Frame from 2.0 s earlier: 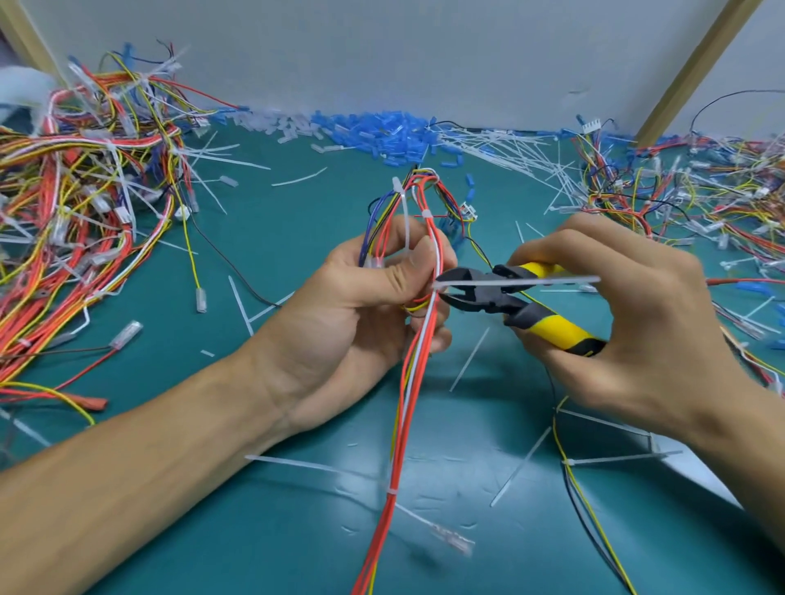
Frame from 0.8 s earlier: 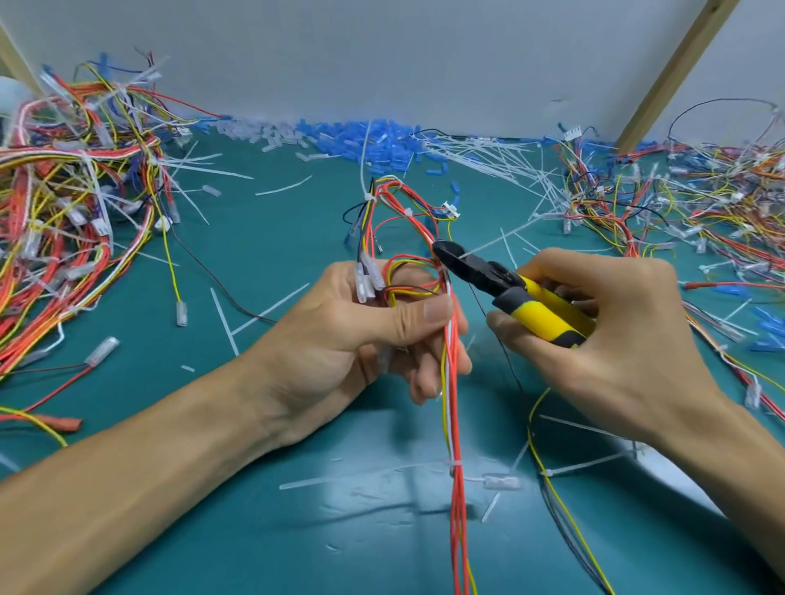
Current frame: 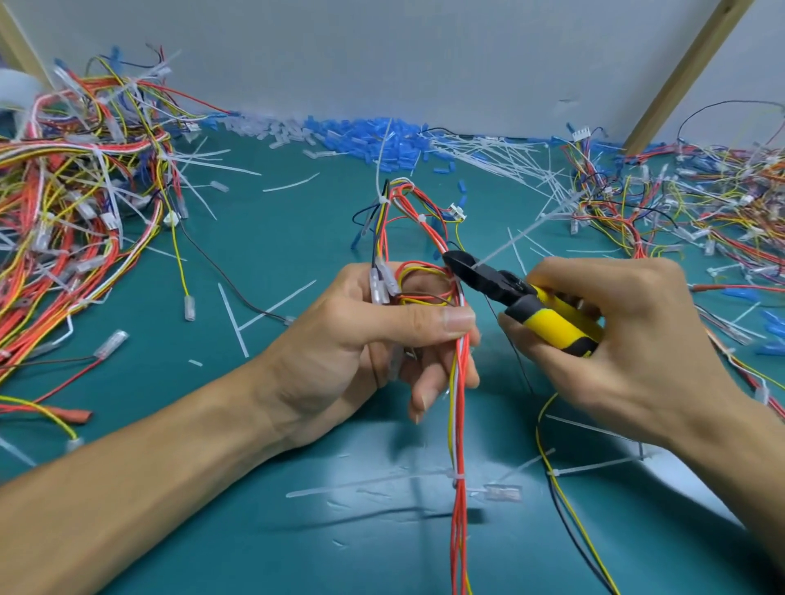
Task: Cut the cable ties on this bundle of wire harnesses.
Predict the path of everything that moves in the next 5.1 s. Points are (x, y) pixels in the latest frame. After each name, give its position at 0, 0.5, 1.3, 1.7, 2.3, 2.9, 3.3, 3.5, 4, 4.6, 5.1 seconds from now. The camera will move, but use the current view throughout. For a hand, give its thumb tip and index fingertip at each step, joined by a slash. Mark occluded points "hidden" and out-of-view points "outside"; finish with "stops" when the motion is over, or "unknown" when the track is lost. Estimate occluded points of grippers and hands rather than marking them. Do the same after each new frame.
yellow and black wire cutters: (524, 302) (526, 303) (519, 296) (520, 300) (517, 299) (518, 304) (521, 299) (518, 297) (513, 300) (528, 310) (524, 283)
left hand: (470, 333)/(470, 342) (463, 329)/(467, 346) (461, 327)/(466, 342) (468, 342)/(467, 346) (462, 332)/(467, 347) (461, 332)/(464, 346) (461, 329)/(461, 344) (460, 330)/(465, 347) (465, 335)/(472, 351) (459, 335)/(473, 351) (459, 328)/(457, 324)
right hand: (512, 316)/(544, 325) (530, 315)/(552, 323) (485, 334)/(521, 311) (497, 317)/(531, 325) (493, 327)/(518, 319) (502, 319)/(533, 335) (505, 319)/(523, 313) (511, 312)/(528, 306) (511, 317)/(498, 285) (531, 326)/(564, 341) (507, 323)/(524, 317)

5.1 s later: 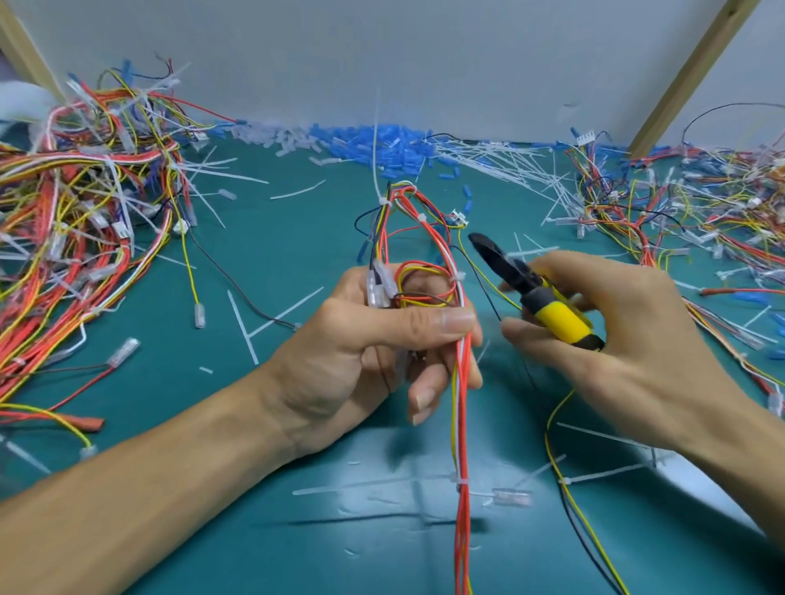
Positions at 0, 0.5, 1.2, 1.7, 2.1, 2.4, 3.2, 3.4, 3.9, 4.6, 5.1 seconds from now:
red, yellow and white wire harness: (461, 346) (397, 275) (417, 312) (471, 274) (453, 275) (438, 260) (436, 271) (449, 260) (439, 255) (446, 262) (442, 265)
yellow and black wire cutters: (534, 290) (541, 301) (485, 344) (524, 299) (512, 312) (523, 299) (518, 305) (519, 311) (539, 288) (538, 299) (533, 295)
left hand: (470, 335)/(468, 332) (364, 205)/(381, 208) (395, 245)/(375, 246) (445, 301)/(469, 302) (467, 311)/(455, 335) (450, 285)/(415, 331) (435, 297)/(377, 331) (447, 303)/(395, 339) (437, 271)/(458, 295) (449, 294)/(442, 326) (453, 298)/(449, 327)
right hand: (517, 329)/(534, 324) (528, 330)/(530, 317) (507, 340)/(508, 284) (496, 344)/(554, 362) (494, 356)/(522, 357) (510, 328)/(527, 319) (530, 321)/(526, 287) (532, 321)/(531, 316) (524, 317)/(552, 323) (534, 320)/(542, 310) (520, 321)/(517, 286)

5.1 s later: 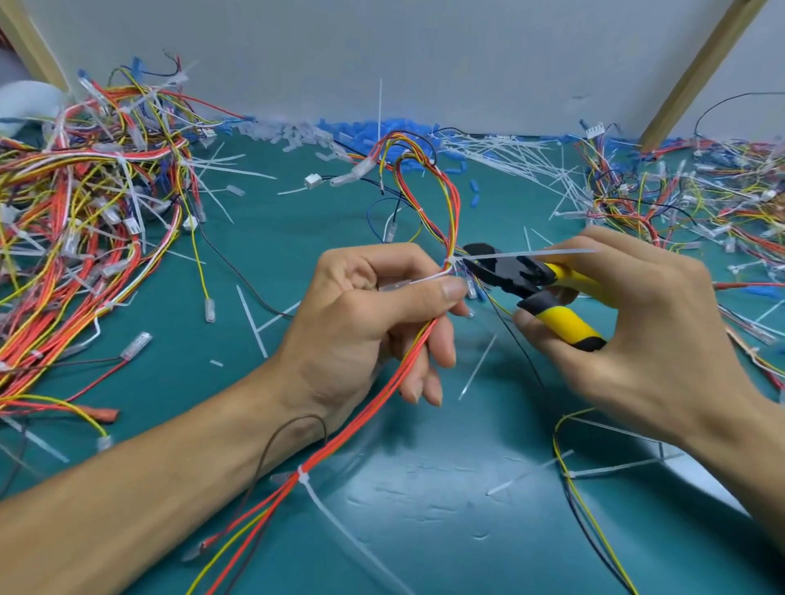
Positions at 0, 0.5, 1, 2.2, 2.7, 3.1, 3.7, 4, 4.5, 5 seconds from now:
red, yellow and white wire harness: (449, 259) (464, 249) (471, 250) (468, 250) (467, 248) (465, 245) (470, 254) (469, 272) (475, 270) (478, 272)
yellow and black wire cutters: (540, 288) (524, 299) (534, 301) (532, 303) (531, 305) (526, 306) (532, 313) (526, 285) (532, 288) (534, 292)
left hand: (459, 291)/(455, 320) (470, 312)/(452, 337) (474, 318)/(461, 339) (476, 318)/(459, 341) (474, 315)/(456, 340) (471, 315)/(455, 341) (472, 320)/(463, 344) (463, 301)/(463, 322) (474, 302)/(477, 322) (476, 303)/(483, 325)
right hand: (527, 315)/(524, 280) (529, 325)/(515, 287) (552, 312)/(547, 310) (549, 318)/(530, 312) (537, 312)/(536, 322) (518, 332)/(549, 339) (519, 341)/(546, 344) (512, 321)/(538, 309) (518, 319)/(550, 319) (521, 318)/(556, 331)

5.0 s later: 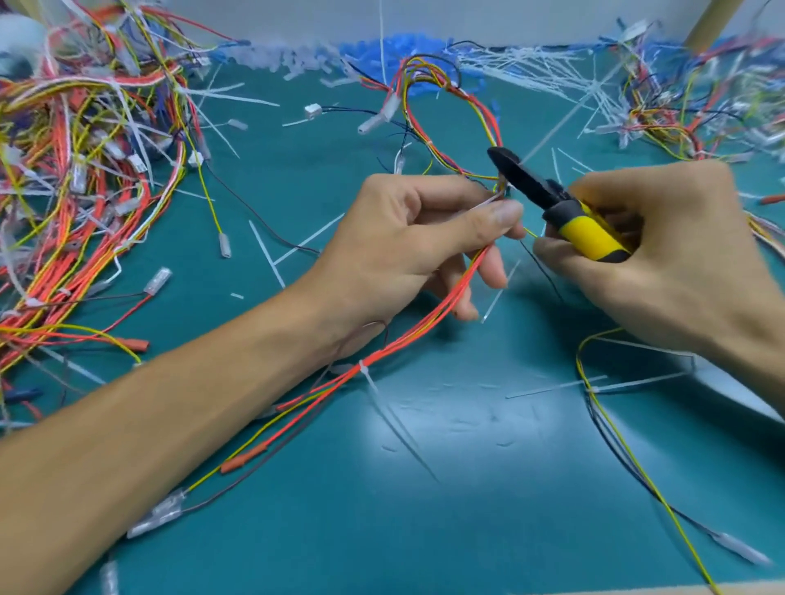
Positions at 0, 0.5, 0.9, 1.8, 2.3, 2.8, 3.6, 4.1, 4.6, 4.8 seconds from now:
red, yellow and white wire harness: (500, 184) (497, 191) (498, 195) (495, 193) (495, 194) (492, 147) (496, 154) (505, 159) (506, 158) (500, 151)
left hand: (498, 219)/(506, 243) (495, 220)/(506, 243) (501, 223)/(512, 243) (494, 222)/(503, 244) (498, 222)/(507, 244) (499, 218)/(512, 239) (504, 229)/(516, 250) (512, 235)/(519, 258) stops
right hand: (547, 236)/(584, 248) (545, 238)/(583, 247) (545, 240)/(599, 246) (539, 229)/(590, 244) (540, 236)/(585, 247) (557, 241)/(594, 240) (568, 236)/(595, 236) (574, 225)/(605, 235) (584, 231)/(619, 240) (576, 241)/(613, 241)

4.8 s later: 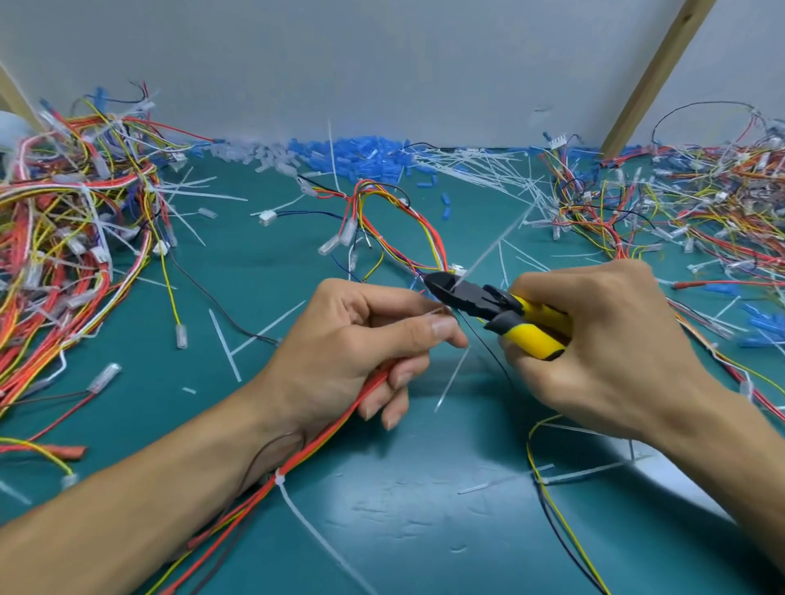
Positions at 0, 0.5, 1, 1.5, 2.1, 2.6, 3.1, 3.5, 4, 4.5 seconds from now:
red, yellow and white wire harness: (442, 263) (449, 261) (447, 267) (449, 271) (447, 267) (449, 269) (459, 278) (453, 278) (445, 272) (448, 280)
yellow and black wire cutters: (503, 312) (508, 315) (487, 308) (498, 315) (497, 311) (501, 314) (516, 325) (516, 324) (504, 315) (515, 320)
left hand: (458, 334)/(463, 355) (459, 331)/(468, 349) (461, 345)/(460, 348) (464, 343)/(465, 353) (460, 340)/(470, 356) (468, 353)/(467, 362) (469, 356)/(477, 366) (471, 354)/(474, 369) (455, 340)/(465, 361) (456, 343)/(462, 363)
right hand: (517, 335)/(548, 337) (495, 340)/(553, 341) (488, 324)/(483, 303) (473, 327)/(522, 328) (473, 329)/(516, 325) (487, 331)/(518, 326) (511, 339)/(543, 337) (511, 334)/(543, 340) (507, 332)/(532, 331) (522, 334)/(558, 337)

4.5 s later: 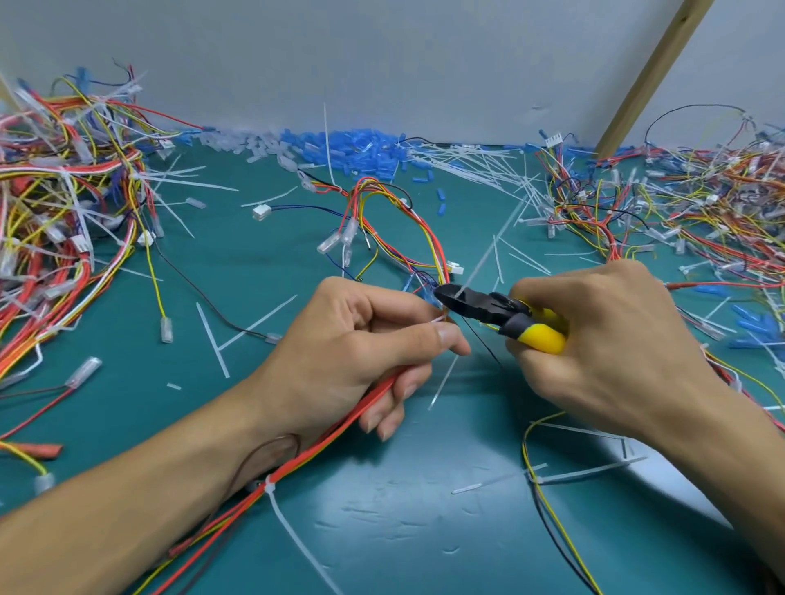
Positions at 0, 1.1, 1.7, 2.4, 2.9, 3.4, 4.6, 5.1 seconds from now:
red, yellow and white wire harness: (444, 275) (444, 269) (414, 257) (307, 187) (324, 210) (330, 204) (328, 196) (323, 192)
yellow and black wire cutters: (510, 317) (513, 312) (494, 291) (388, 198) (391, 217) (398, 208) (381, 222) (373, 218)
left hand: (451, 339)/(457, 360) (449, 333)/(456, 352) (417, 292)/(430, 313) (326, 213)/(348, 231) (338, 233)/(355, 252) (343, 241)/(360, 258) (349, 244)/(363, 266) (338, 240)/(356, 260)
right hand: (517, 331)/(553, 335) (519, 335)/(545, 329) (500, 313)/(528, 310) (392, 211)/(411, 200) (396, 227)/(414, 214) (411, 208)/(416, 200) (408, 230)/(423, 216) (398, 231)/(402, 213)

